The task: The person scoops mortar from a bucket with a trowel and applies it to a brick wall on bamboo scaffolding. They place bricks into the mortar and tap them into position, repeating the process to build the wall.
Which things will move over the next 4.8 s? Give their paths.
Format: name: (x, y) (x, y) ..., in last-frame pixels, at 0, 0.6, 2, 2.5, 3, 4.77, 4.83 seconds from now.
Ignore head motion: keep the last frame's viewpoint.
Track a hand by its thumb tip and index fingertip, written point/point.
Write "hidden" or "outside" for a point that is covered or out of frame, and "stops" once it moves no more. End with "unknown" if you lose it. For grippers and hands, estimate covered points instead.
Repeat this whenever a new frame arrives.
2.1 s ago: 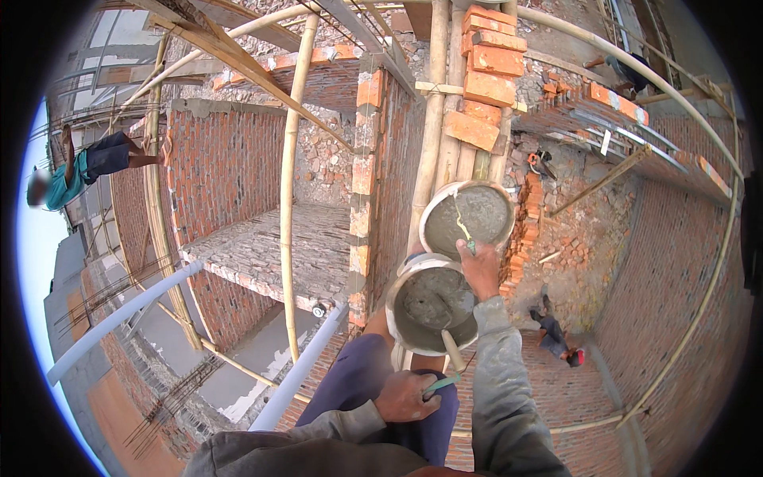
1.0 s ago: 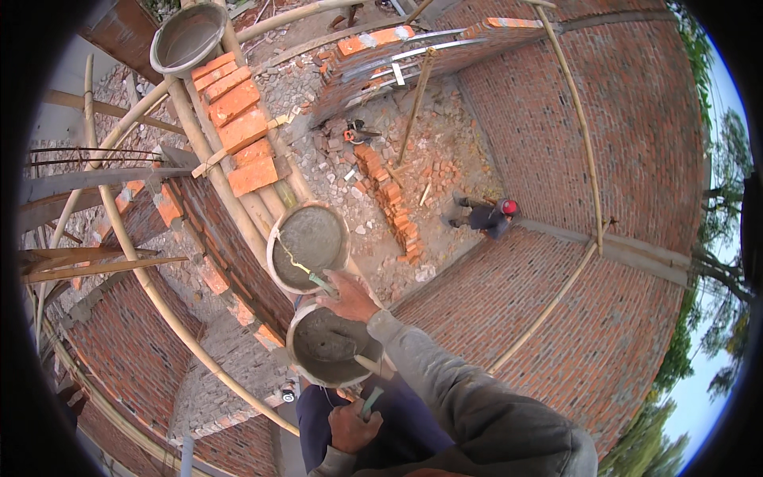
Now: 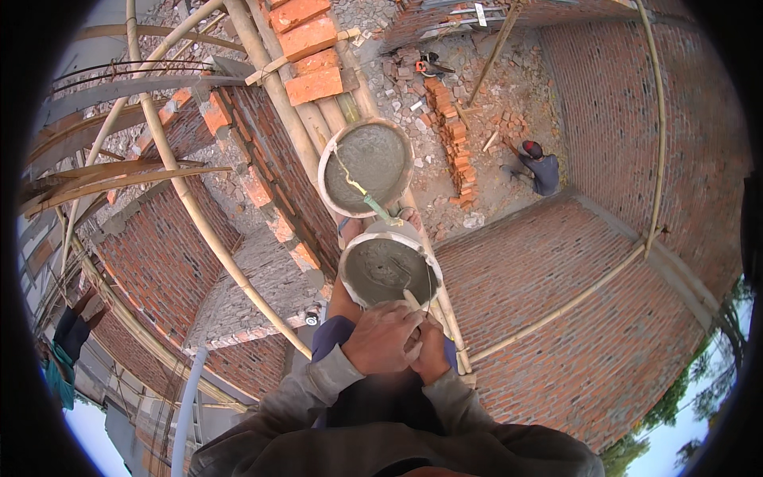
white mortar bucket: (387, 271) (392, 254) (408, 244) (411, 243) (411, 242) (414, 257) (415, 256)
wooden-handled trowel: (405, 290) (405, 290) (405, 290) (405, 290) (405, 290) (459, 265) (457, 264)
left hand: (416, 342)/(415, 323) (331, 165)/(321, 151) (321, 192)/(316, 188) (334, 203)/(308, 187) (401, 253)/(400, 237) (383, 265)/(382, 260) (384, 267)/(383, 262)
right hand: (420, 309)/(412, 315) (414, 286)/(405, 298) (424, 272)/(417, 281) (393, 266)/(389, 269) (379, 283)/(380, 262) (445, 298)/(450, 292) (444, 291)/(449, 284)

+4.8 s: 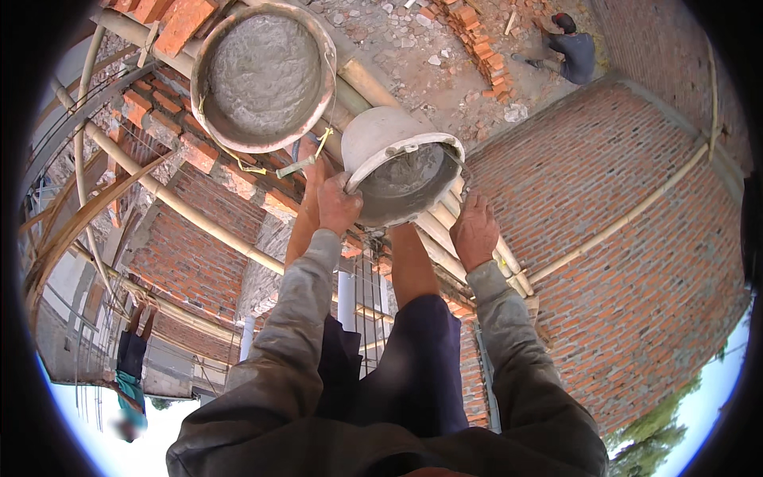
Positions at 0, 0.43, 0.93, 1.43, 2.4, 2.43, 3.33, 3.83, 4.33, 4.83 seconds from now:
white mortar bucket: (402, 168) (404, 165) (391, 164) (383, 163) (396, 162) (396, 163) (403, 164) (406, 215) (331, 300) (297, 343)
wooden-handled trowel: (460, 172) (439, 178) (406, 197) (400, 194) (252, 121) (253, 123) (414, 185) (457, 203) (415, 236) (386, 285)
left hand: (358, 195)/(355, 187) (361, 190)/(358, 187) (341, 182)/(341, 172) (322, 176)/(330, 169) (335, 178)/(334, 166) (335, 177)/(333, 166) (361, 187)/(359, 183) (366, 255)/(359, 256) (301, 349)/(287, 352) (276, 383)/(265, 387)
right hand: (460, 214)/(466, 202) (460, 194)/(460, 186) (421, 206)/(425, 201) (425, 210)/(427, 203) (299, 181)/(297, 154) (300, 189)/(297, 160) (429, 231)/(432, 215) (475, 214)/(477, 198) (460, 244)/(457, 225) (451, 289)/(443, 279)

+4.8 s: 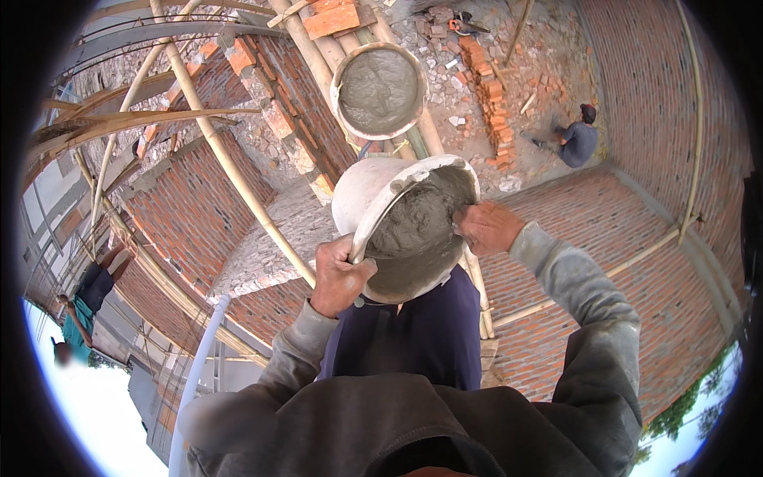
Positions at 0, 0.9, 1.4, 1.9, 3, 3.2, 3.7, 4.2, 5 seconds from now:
white mortar bucket: (405, 227) (329, 186) (315, 207) (325, 182) (343, 133) (332, 129) (297, 157) (306, 183) (309, 216)
wooden-handled trowel: (448, 218) (402, 153) (384, 110) (391, 111) (389, 159) (379, 154) (400, 106) (383, 101) (347, 62)
left hand: (368, 261)/(357, 264) (309, 237)/(307, 231) (290, 258)/(292, 250) (299, 236)/(297, 234) (300, 187)/(287, 189) (294, 184)/(287, 187) (273, 211)/(272, 205) (278, 240)/(277, 228) (290, 267)/(290, 258)
right hand: (474, 238)/(470, 233) (455, 168)/(462, 164) (374, 141)/(385, 133) (453, 177)/(445, 154) (411, 170)/(421, 166) (411, 169)/(411, 158) (447, 143)/(449, 137) (368, 127)/(379, 119) (428, 87)/(422, 82)

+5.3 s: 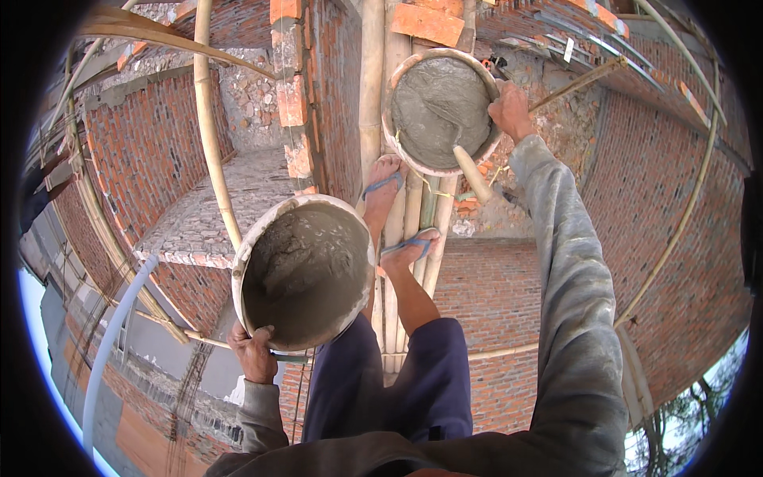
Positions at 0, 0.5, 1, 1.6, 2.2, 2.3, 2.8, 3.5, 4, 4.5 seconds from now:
white mortar bucket: (304, 272) (314, 262) (317, 263) (317, 259) (326, 257) (330, 259) (327, 261) (291, 244) (329, 243) (369, 240)
beige mortar bucket with yellow string handle: (442, 112) (419, 92) (366, 106) (321, 102) (367, 95) (371, 95) (395, 106) stops
wooden-handled trowel: (460, 150) (460, 150) (460, 150) (460, 150) (460, 150) (460, 150) (460, 150) (496, 190) (443, 164) (422, 249)
left hand: (264, 328)/(266, 319) (276, 320)/(279, 312) (281, 320)/(282, 311) (291, 318)/(292, 306) (295, 314)/(296, 304) (297, 314)/(298, 303) (296, 316)/(297, 305) (259, 301)/(253, 309) (221, 261)/(189, 277) (252, 250)/(224, 247)
right hand: (496, 101)/(496, 88) (479, 82)/(469, 59) (358, 66)/(354, 65) (371, 51)/(374, 44) (415, 48)/(418, 37) (424, 54)/(430, 43) (448, 89)/(465, 77) (540, 246)/(538, 210) (499, 225)/(487, 203) (450, 271)/(446, 248)

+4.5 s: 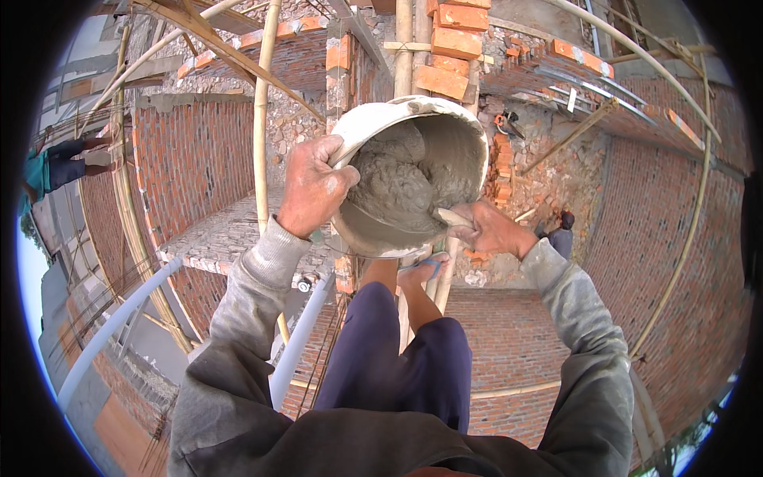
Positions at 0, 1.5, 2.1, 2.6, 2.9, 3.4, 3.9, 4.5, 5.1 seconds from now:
white mortar bucket: (408, 176) (358, 233) (476, 275) (495, 324) (481, 326) (459, 344) (409, 360) (409, 351) hidden
wooden-handled trowel: (434, 211) (443, 167) stops
left hand: (345, 177)/(330, 172) (315, 284)/(318, 277) (464, 300)/(456, 307) (490, 328)/(481, 338) (474, 330)/(468, 336) (379, 238)/(378, 234) (320, 209)/(315, 208) (336, 197)/(333, 197) (340, 128)/(345, 130)
right hand: (453, 234)/(451, 222) (454, 184)/(458, 185) (410, 363)/(427, 356) (451, 373)/(465, 364) (461, 381)/(461, 382) (451, 378)/(443, 383) (408, 388)/(403, 398) (413, 376)/(416, 383) (442, 189)/(458, 171)

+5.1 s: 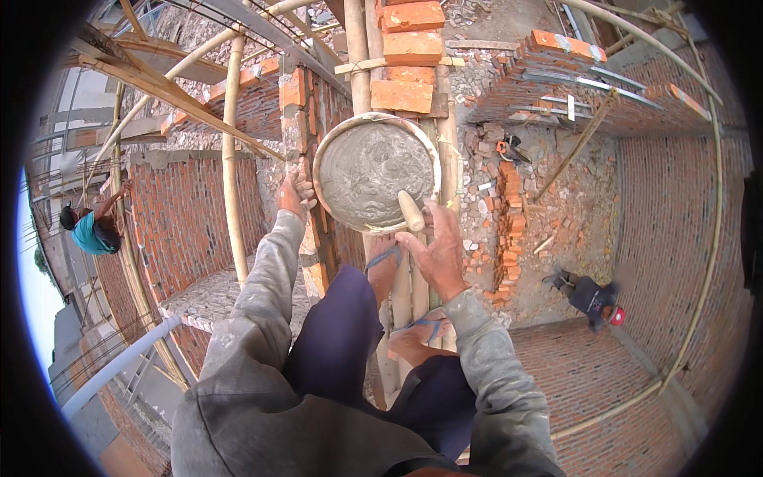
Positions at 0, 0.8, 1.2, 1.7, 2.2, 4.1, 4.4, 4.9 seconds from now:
wooden-handled trowel: (407, 204) (366, 150) (372, 156) (363, 182) (349, 186) (373, 177) (363, 185) (338, 189)
left hand: (292, 173)/(302, 175) (315, 170)/(321, 169) (316, 164)/(323, 164) (313, 159)/(319, 160) (313, 155)/(321, 157) (336, 312)/(316, 286) (335, 316)/(315, 293) (333, 272)/(316, 250)
right hand: (405, 232)/(426, 204) (384, 157)/(403, 134) (341, 162)/(362, 159) (365, 175)/(384, 182) (331, 170)/(361, 176) (347, 188)/(366, 186) (340, 195)/(361, 191) (339, 200)/(348, 192)

